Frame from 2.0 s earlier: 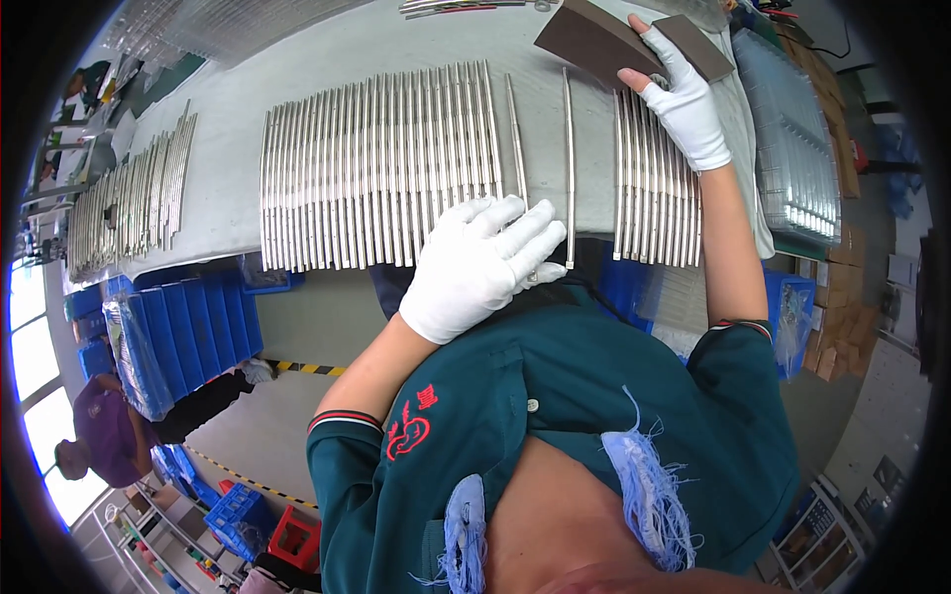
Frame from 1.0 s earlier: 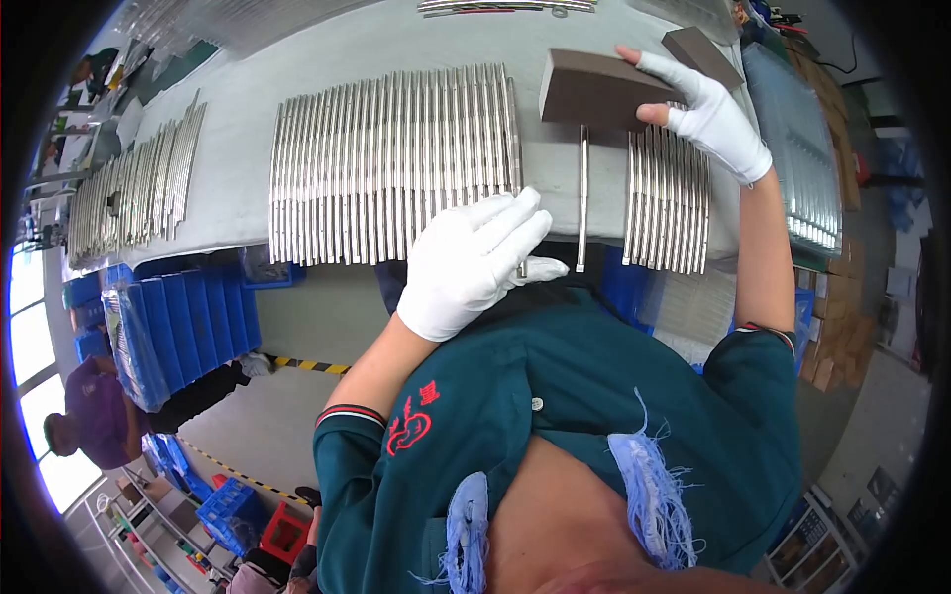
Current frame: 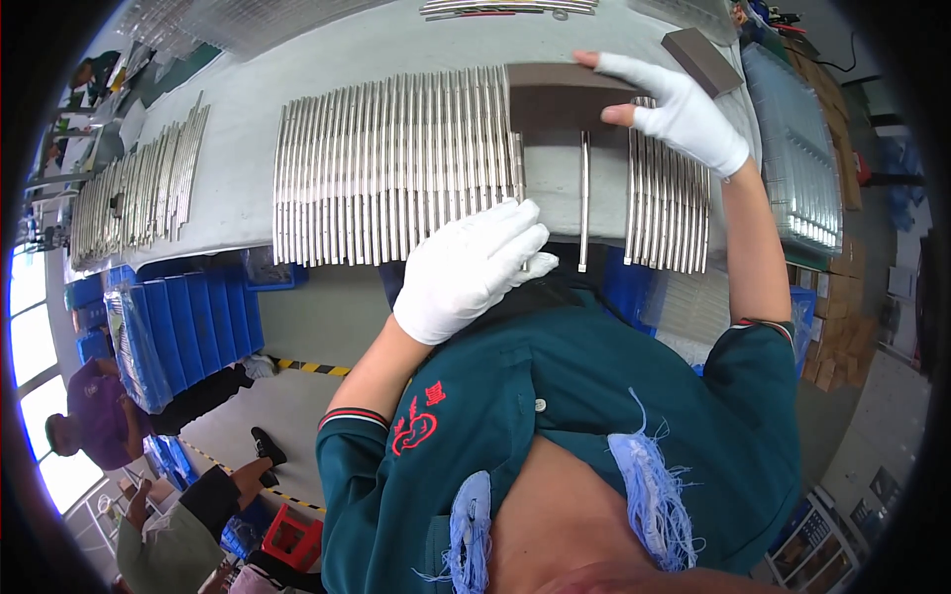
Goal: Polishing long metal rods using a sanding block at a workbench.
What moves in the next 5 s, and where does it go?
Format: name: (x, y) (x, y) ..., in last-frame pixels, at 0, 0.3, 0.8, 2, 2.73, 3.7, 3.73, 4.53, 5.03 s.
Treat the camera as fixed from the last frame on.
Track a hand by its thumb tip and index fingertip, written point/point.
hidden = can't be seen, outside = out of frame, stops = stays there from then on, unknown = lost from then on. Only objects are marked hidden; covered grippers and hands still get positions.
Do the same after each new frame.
brown sanding block: (568, 97) (588, 101) (645, 65) (508, 14) (582, 32) (658, 10) stops
long metal rod: (519, 175) (525, 174) (546, 168) hidden hidden hidden hidden hidden hidden
left hand: (540, 260)/(541, 229) (550, 263)/(553, 235) (563, 271)/(565, 233) (569, 272)/(554, 169) (593, 269)/(587, 174) (555, 293)/(571, 204) (557, 293)/(573, 205) (511, 289)/(514, 203) (556, 295)/(577, 213)
right hand: (602, 115)/(575, 55) (624, 115)/(590, 59) (668, 97)/(673, 52) (548, 14)/outside (619, 41)/(597, 18) outside outside outside (674, 0)/outside

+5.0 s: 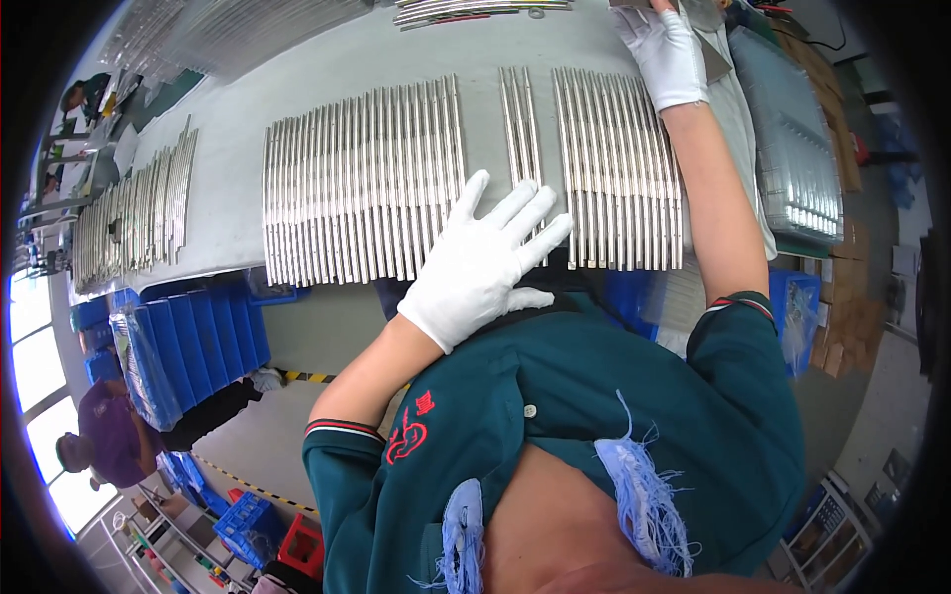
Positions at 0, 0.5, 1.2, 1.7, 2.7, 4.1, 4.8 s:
brown sanding block: (639, 4) outside outside outside (543, 76) (621, 10) (583, 37)
left hand: (548, 301)/(565, 216) (516, 296)/(522, 211) (515, 292)/(519, 208) (528, 283)/(531, 195) (508, 257)/(537, 217) (532, 274)/(542, 207) (547, 279)/(554, 217)
right hand: outside (664, 2)/outside (657, 3)/outside outside (569, 94)/(560, 17) (635, 30)/outside (608, 61)/(614, 10)

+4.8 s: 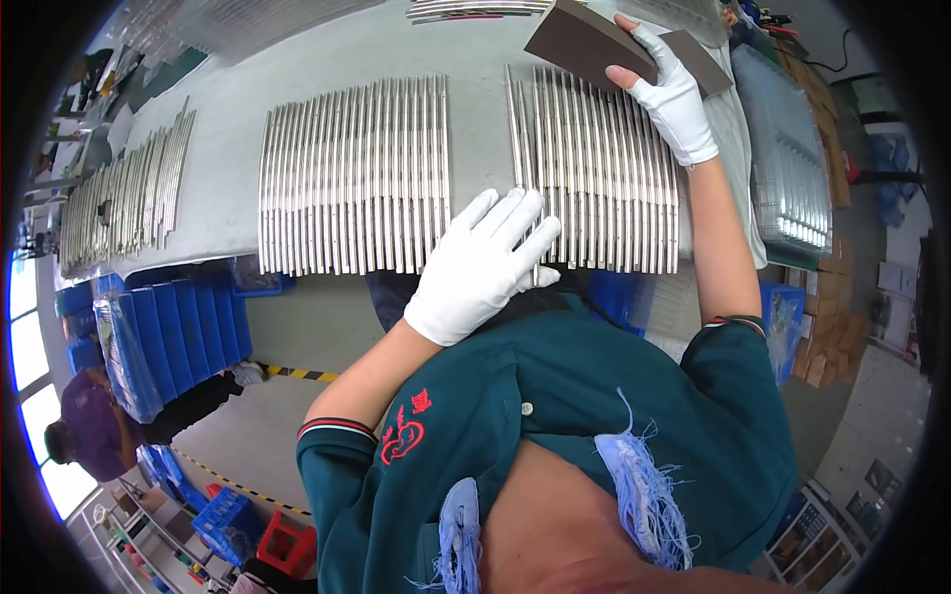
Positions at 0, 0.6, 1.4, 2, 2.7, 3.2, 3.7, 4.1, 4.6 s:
brown sanding block: (590, 45) (566, 111) (756, 19) (736, 32) (739, 41) (733, 34) (732, 16) (736, 19) (753, 21)
long metal rod: (520, 172) (525, 173) (501, 173) (516, 164) hidden hidden hidden hidden hidden
left hand: (541, 279)/(552, 218) (557, 276)/(545, 216) (528, 283)/(537, 206) (536, 278)/(511, 174) (449, 281)/(426, 190) (518, 305)/(531, 208) (462, 296)/(449, 202) (485, 295)/(481, 194) (472, 299)/(463, 198)
right hand: (612, 69)/(622, 21) (588, 128)/(557, 73) (754, 2)/outside (741, 21)/(756, 16) (742, 30)/(758, 27) (735, 37)/(748, 31) (731, 35)/(740, 28) (728, 35)/(750, 32) (742, 36)/(775, 41)

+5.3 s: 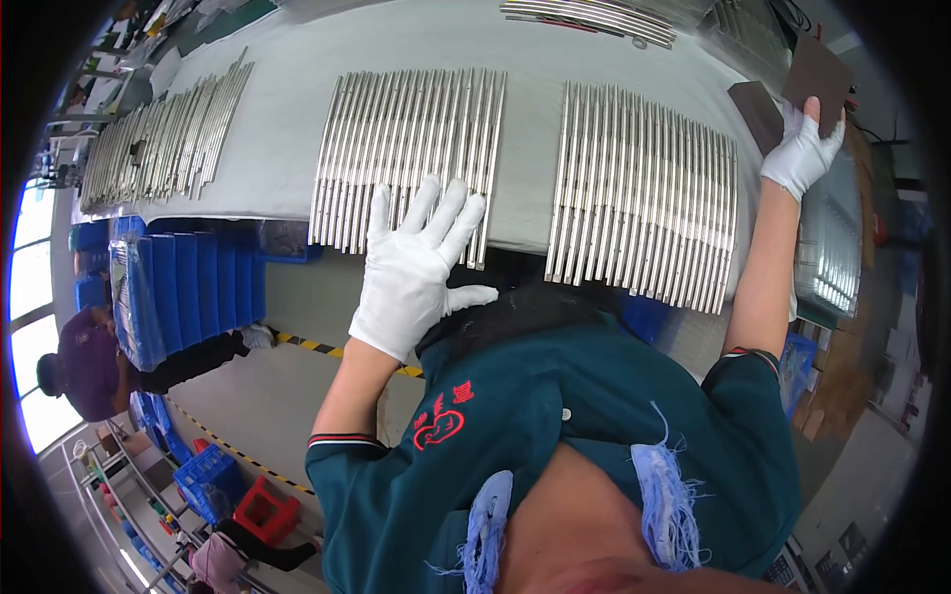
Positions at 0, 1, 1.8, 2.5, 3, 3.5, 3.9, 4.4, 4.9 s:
brown sanding block: (817, 82) (802, 73) (802, 72) (786, 62) (590, 116) (448, 107) (445, 105) (528, 102) (485, 101)
left hand: (484, 293)/(478, 196) (482, 294)/(483, 209) (528, 295)/(525, 184) (451, 257)/(442, 192) (449, 260)/(441, 209) (467, 274)/(454, 219) (477, 273)/(462, 223) (474, 271)/(460, 222) (477, 270)/(458, 230)
right hand: (810, 95)/(833, 102) (794, 87)/(826, 98) (792, 85)/(827, 97) (777, 81)/(807, 76) (618, 152)/(610, 79) (511, 122)/(445, 85) (503, 119)/(444, 77) (572, 112)/(516, 63) (524, 115)/(467, 74)

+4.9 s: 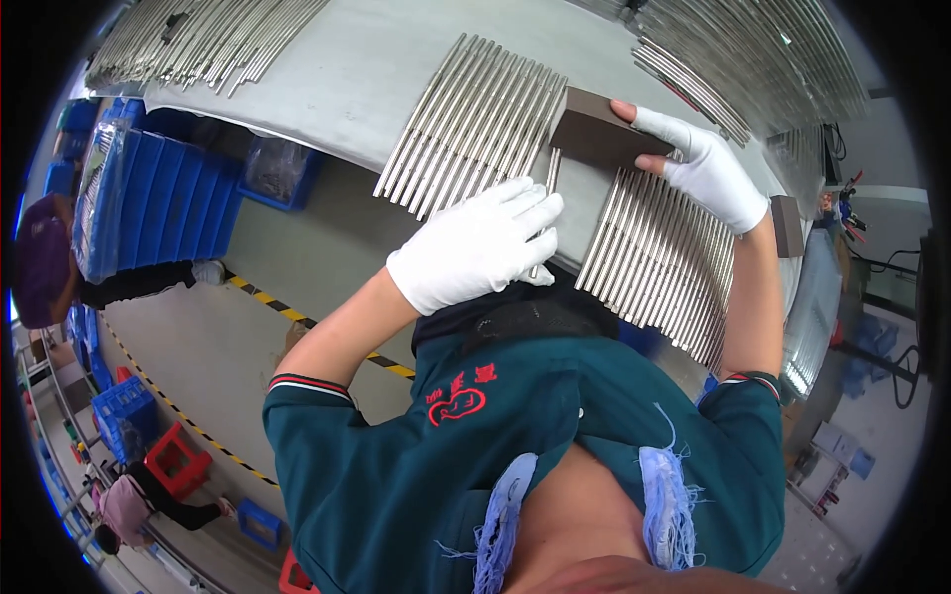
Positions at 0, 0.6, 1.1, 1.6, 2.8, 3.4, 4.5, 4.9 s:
brown sanding block: (606, 131) (800, 158) (841, 234) (830, 220) stops
long metal rod: (553, 174) (538, 169) (536, 161) (537, 159) hidden hidden hidden hidden
left hand: (535, 280)/(535, 236) (500, 278)/(533, 213) (497, 269)/(519, 195) (492, 271)/(507, 179) (501, 306)/(539, 202) (538, 300)/(556, 184) (602, 343)/(653, 264) (618, 330)/(659, 265)
right hand: (631, 158)/(605, 101) (783, 182)/(824, 169) (822, 235)/(853, 260) (811, 228)/(842, 246) (809, 225)/(841, 242) stops

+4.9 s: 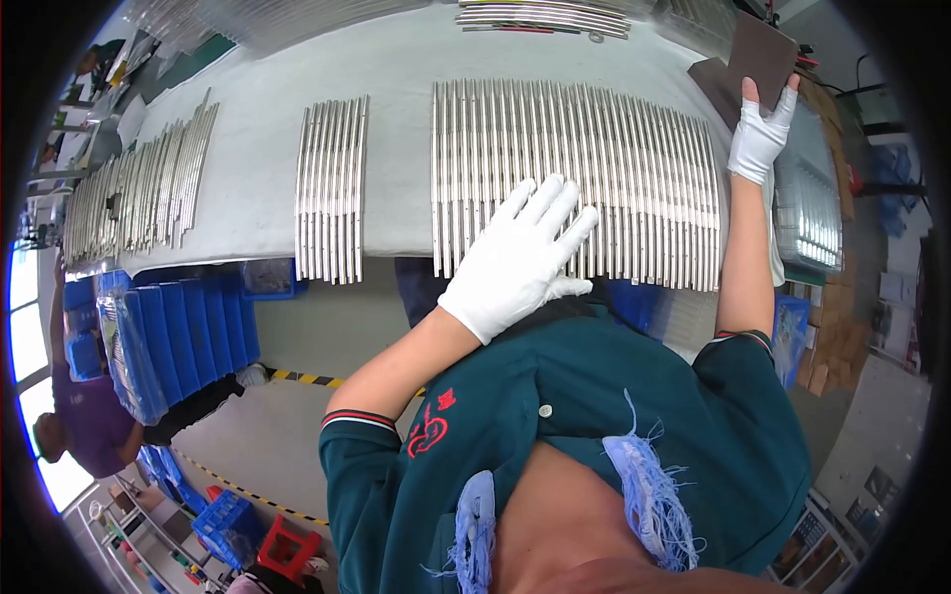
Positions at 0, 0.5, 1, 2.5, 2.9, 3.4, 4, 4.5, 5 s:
brown sanding block: (761, 59) (773, 60) (577, 101) (762, 67) (745, 61) (738, 59) (647, 73) (585, 134) (578, 159)
long metal rod: hidden hidden hidden (503, 183) (512, 184) (524, 186) (539, 188) (545, 194) (546, 198)
left hand: (581, 292)/(590, 209) (488, 276)/(506, 216) (503, 272)/(516, 222) (519, 299)/(523, 226) (535, 292)/(543, 215) (583, 292)/(596, 211) (542, 291)/(555, 234) (561, 302)/(565, 244) (564, 301)/(570, 243)
right hand: (743, 77)/(793, 76) (749, 77)/(806, 79) (605, 142)/(595, 70) (745, 79)/(789, 74) (731, 80)/(774, 68) (728, 81)/(773, 68) (670, 110)/(682, 53) (618, 156)/(569, 102) (628, 187)/(583, 126)

